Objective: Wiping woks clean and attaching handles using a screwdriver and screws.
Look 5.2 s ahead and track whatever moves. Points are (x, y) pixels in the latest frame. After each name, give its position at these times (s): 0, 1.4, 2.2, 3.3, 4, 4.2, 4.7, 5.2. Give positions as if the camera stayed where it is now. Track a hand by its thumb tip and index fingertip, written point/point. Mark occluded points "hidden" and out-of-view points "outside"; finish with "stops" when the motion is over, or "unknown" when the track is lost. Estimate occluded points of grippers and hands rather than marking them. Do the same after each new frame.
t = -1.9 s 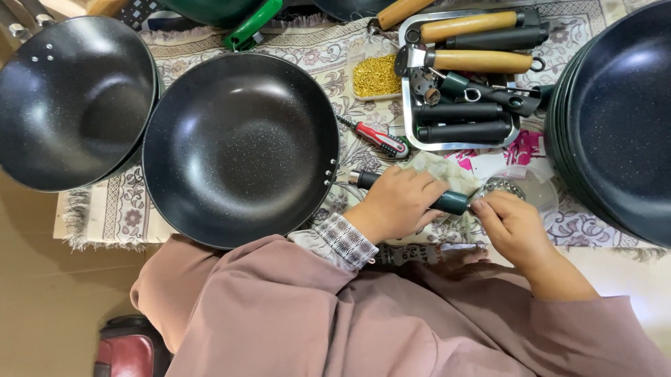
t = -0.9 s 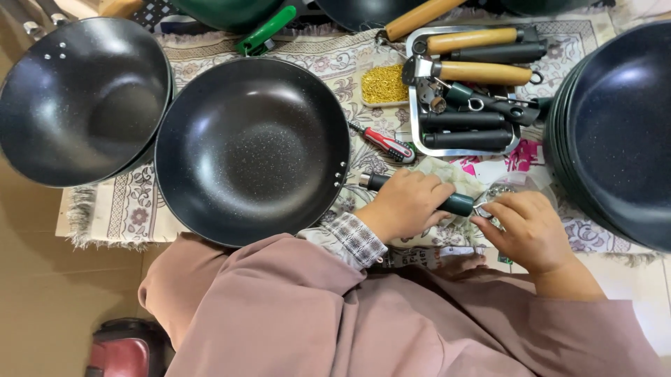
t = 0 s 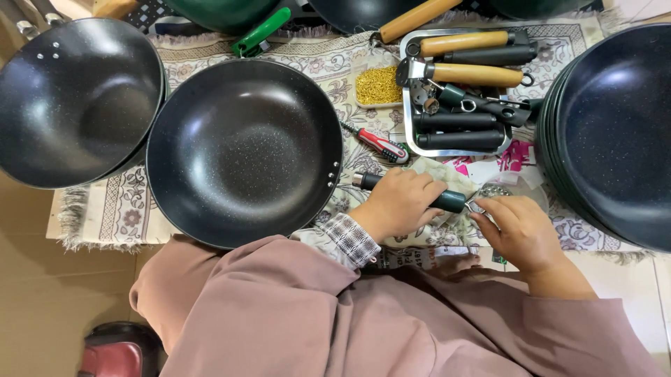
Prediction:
silver ring-headed screw: (474, 206) (469, 208) hidden (471, 218) stops
left hand: (438, 208)/(441, 184) (402, 201)/(389, 176) (448, 217)/(447, 195) stops
right hand: (475, 214)/(479, 199) (455, 216)/(453, 190) (460, 213)/(451, 190) (479, 229)/(481, 214) (474, 219)/(474, 217) (471, 221)/(475, 202) (473, 216)/(471, 215) (470, 222)/(472, 218)

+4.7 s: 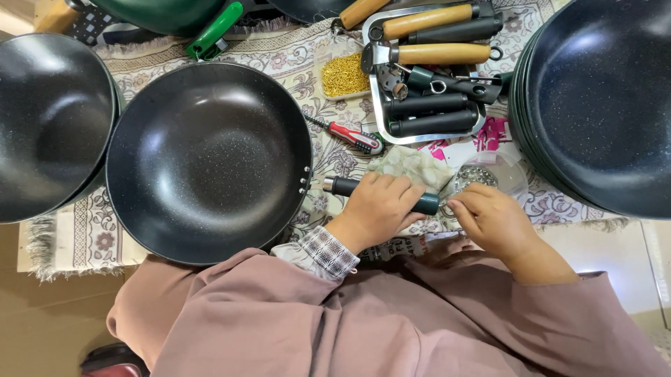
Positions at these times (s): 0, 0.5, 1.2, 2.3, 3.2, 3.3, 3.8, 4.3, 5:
left hand: (427, 211)/(418, 186) (428, 211)/(419, 186) (426, 211)/(419, 185) (425, 209)/(421, 184) (420, 206)/(412, 180) (420, 205)/(412, 179) (417, 207)/(411, 181) (376, 200)/(356, 167) (375, 207)/(352, 183)
right hand: (452, 204)/(451, 202) (450, 210)/(451, 205) (448, 207)/(449, 204) (450, 214)/(451, 194) (440, 202)/(437, 196) (440, 199)/(433, 195) (419, 214)/(421, 186) (422, 209)/(424, 183) (432, 193)/(417, 196)

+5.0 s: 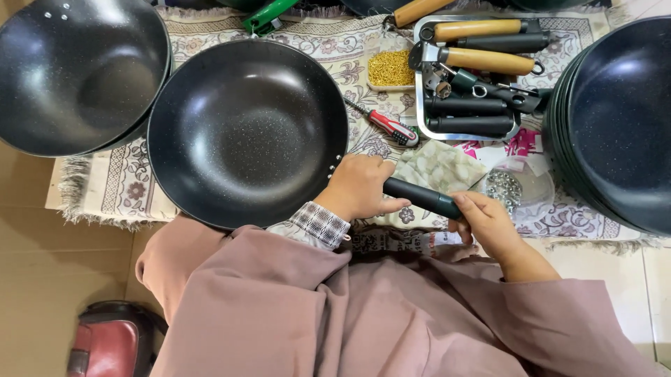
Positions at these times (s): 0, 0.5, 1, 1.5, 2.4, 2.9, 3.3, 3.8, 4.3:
silver ring-headed screw: hidden hidden (468, 213) (465, 218) (463, 211) (462, 210) (455, 216) stops
left hand: (406, 200)/(386, 174) (433, 220)/(448, 185) (432, 208)/(446, 182) (434, 213)/(435, 186) stops
right hand: (463, 196)/(446, 198) (460, 193)/(444, 196) (456, 219)/(458, 197) (463, 224)/(461, 219) (462, 215)/(464, 203) (461, 215)/(463, 200) (461, 216)/(454, 225) (461, 207)/(457, 226) (465, 211)/(461, 220)

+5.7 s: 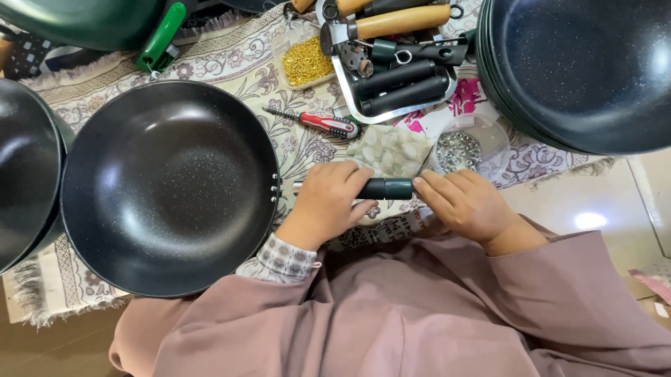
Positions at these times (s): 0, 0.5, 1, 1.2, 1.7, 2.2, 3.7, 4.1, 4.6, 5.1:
left hand: (374, 204)/(371, 170) (360, 204)/(344, 179) (363, 207)/(346, 182) (367, 213)/(361, 174) (393, 203)/(390, 180) stops
right hand: (419, 192)/(413, 177) (418, 198)/(415, 180) (405, 205)/(405, 178) (409, 196)/(406, 191) (420, 215)/(419, 180) (424, 194)/(419, 203) (421, 214)/(421, 182) (424, 192)/(426, 208) (423, 206)/(422, 189) (421, 196)/(418, 198)

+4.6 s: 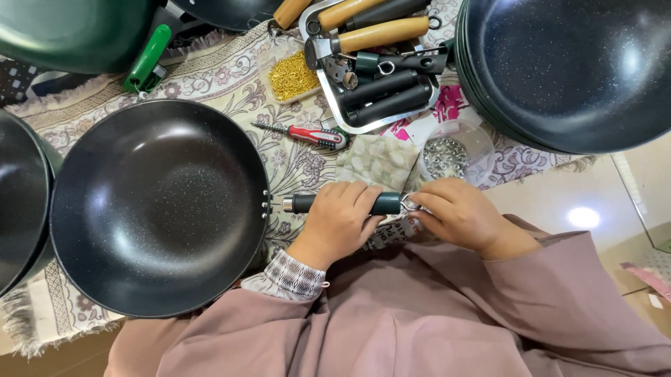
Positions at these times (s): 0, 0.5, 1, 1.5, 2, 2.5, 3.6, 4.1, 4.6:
left hand: (383, 215)/(380, 184) (383, 213)/(380, 184) (382, 215)/(380, 184) (384, 213)/(378, 184) (385, 213)/(379, 183) (384, 214)/(380, 184) (384, 215)/(378, 185) (385, 217)/(374, 190) (378, 215)/(368, 197)
right hand: (414, 210)/(412, 194) (412, 201)/(408, 203) (409, 205)/(400, 192) (411, 209)/(407, 207) (411, 201)/(408, 180) (407, 214)/(406, 192) (410, 209)/(407, 193) (413, 205)/(412, 187) (422, 208)/(417, 197)

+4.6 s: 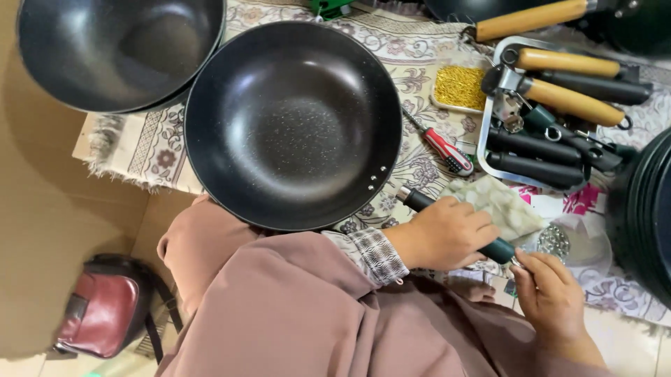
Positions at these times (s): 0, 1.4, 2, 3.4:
black speckled wok: (292, 126) (292, 127) (301, 132) (312, 135)
left hand: (485, 250)/(491, 228) (484, 253)/(490, 232) (490, 257)/(505, 227) (494, 256)/(509, 228)
right hand: (518, 267)/(521, 255) (522, 259)/(508, 277) (519, 267)/(527, 249) (514, 266)/(524, 244)

